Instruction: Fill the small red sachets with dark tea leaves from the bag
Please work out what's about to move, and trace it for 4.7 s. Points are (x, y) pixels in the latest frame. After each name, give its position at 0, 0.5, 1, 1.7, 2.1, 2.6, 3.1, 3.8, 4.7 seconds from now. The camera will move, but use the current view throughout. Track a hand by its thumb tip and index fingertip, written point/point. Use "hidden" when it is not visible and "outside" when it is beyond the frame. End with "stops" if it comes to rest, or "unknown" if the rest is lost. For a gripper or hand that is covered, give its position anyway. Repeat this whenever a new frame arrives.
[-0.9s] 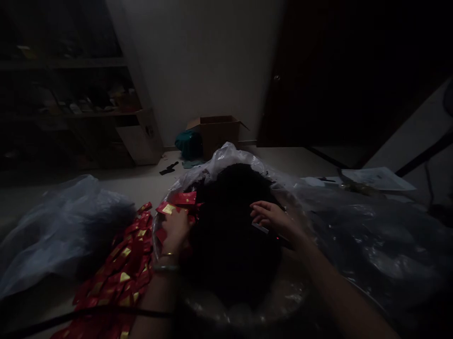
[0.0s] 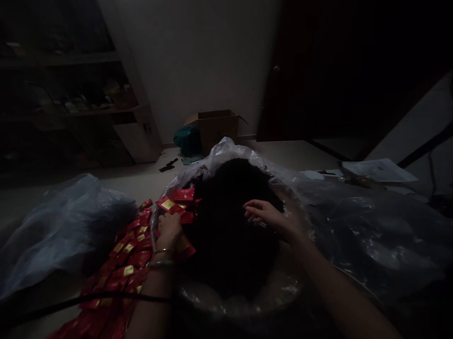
red sachet with gold label: (177, 239) (218, 221) (227, 224) (222, 228) (223, 221) (234, 224) (235, 225) (235, 220) (228, 232)
black corded handheld heat sealer: (265, 226) (288, 231) stops
left hand: (176, 222)/(178, 221) (215, 219)/(214, 210) (231, 224)/(232, 224) (216, 212)/(216, 219) (216, 206)/(223, 214) (235, 221)/(237, 231) (232, 219)/(233, 223) (232, 231)/(233, 210) (230, 213)/(240, 226)
right hand: (244, 209)/(244, 209) (222, 230)/(219, 209) (236, 212)/(229, 200) (237, 214)/(236, 214) (237, 213)/(230, 213) (231, 230)/(233, 229) (230, 234)/(236, 240) (240, 202)/(241, 220) (228, 212)/(232, 225)

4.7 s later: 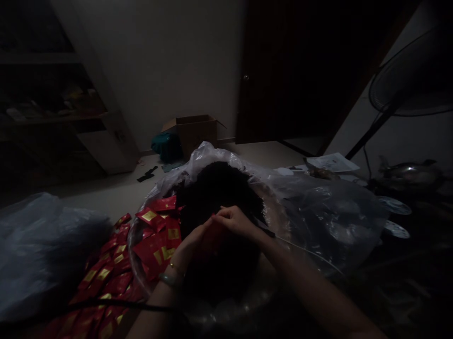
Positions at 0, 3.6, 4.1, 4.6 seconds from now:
red sachet with gold label: (212, 236) hidden (204, 230) (203, 229)
right hand: (210, 217)/(215, 229) (219, 210)/(220, 207) (195, 194)/(199, 194) (208, 210)/(198, 207)

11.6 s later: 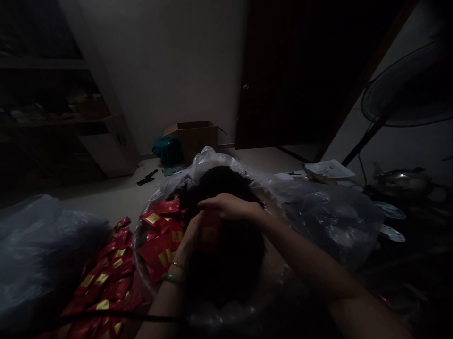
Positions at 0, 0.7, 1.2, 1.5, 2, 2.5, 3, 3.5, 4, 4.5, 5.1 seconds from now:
red sachet with gold label: (210, 231) (214, 229) (218, 223) (221, 225) (223, 227) (223, 232) (223, 240) (223, 227) (222, 233) (222, 230) (220, 229)
left hand: (206, 211)/(211, 212) (210, 214)/(210, 212) (221, 227)/(216, 209) (217, 228)/(218, 225) (212, 218)/(215, 209) (214, 216)/(215, 214) (217, 217)/(217, 221) (218, 221)/(217, 213) (223, 237)/(218, 238) (221, 231)/(215, 231) (219, 230)/(217, 234)
right hand: (213, 212)/(196, 207) (213, 213)/(208, 197) (226, 224)/(223, 226) (225, 230)/(225, 226) (223, 215)/(223, 208) (220, 215)/(222, 215) (222, 218)/(222, 220) (222, 217)/(222, 218) (226, 235)/(229, 234) (223, 228)/(225, 228) (223, 228)/(217, 222)

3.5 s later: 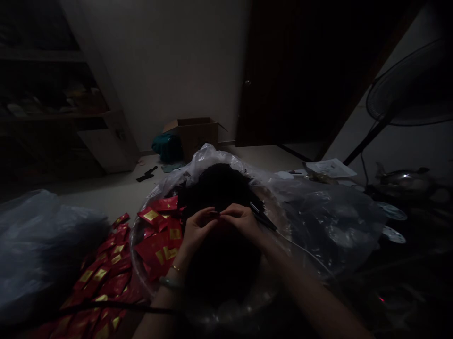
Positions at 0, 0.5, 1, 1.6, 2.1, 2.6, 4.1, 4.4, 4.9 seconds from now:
red sachet with gold label: (221, 226) (220, 232) (220, 229) (218, 228) (224, 238) (221, 234) (218, 251) (221, 248) (215, 234)
left hand: (216, 220)/(216, 212) (221, 236)/(216, 237) (219, 230)/(213, 230) (217, 229)/(215, 233) (217, 221)/(214, 214) (218, 218)/(215, 220) (228, 228)/(231, 236) (233, 235)/(232, 237) (222, 221)/(224, 217)
right hand: (220, 216)/(220, 217) (225, 234)/(227, 233) (222, 227)/(223, 227) (221, 227)/(215, 221) (222, 218)/(222, 218) (223, 217)/(223, 216) (220, 222)/(220, 227) (220, 219)/(219, 221) (253, 224)/(253, 212)

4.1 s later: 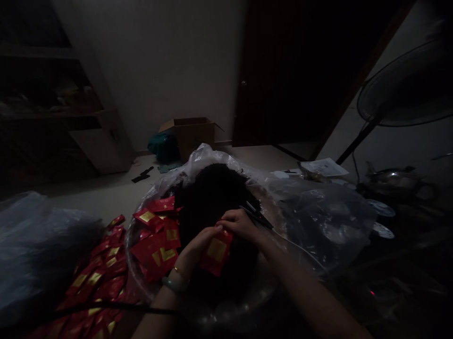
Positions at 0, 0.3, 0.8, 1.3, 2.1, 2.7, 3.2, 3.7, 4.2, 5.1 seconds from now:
red sachet with gold label: (216, 250) (218, 248) (212, 234) (213, 232) (221, 241) (219, 240) (218, 239) (218, 238) (218, 238) (221, 241)
black corded handheld heat sealer: (257, 215) (257, 215) (254, 213) (247, 206) (242, 222) (236, 217) (236, 216) (236, 215) (236, 215) (261, 230)
left hand: (225, 227)/(228, 236) (230, 234)/(229, 236) (219, 221)/(221, 217) (223, 225)/(221, 220) (234, 241)/(230, 228) (212, 217)/(229, 227) (211, 217)/(229, 225) (210, 216)/(227, 227) (210, 216)/(227, 227) (223, 221)/(221, 224)
right hand: (217, 222)/(217, 227) (217, 218)/(216, 221) (250, 223)/(250, 211) (239, 204)/(236, 199) (229, 225)/(225, 224) (227, 218)/(223, 215) (228, 219)/(225, 214) (228, 219)/(225, 212) (228, 219)/(224, 212) (219, 221)/(223, 226)

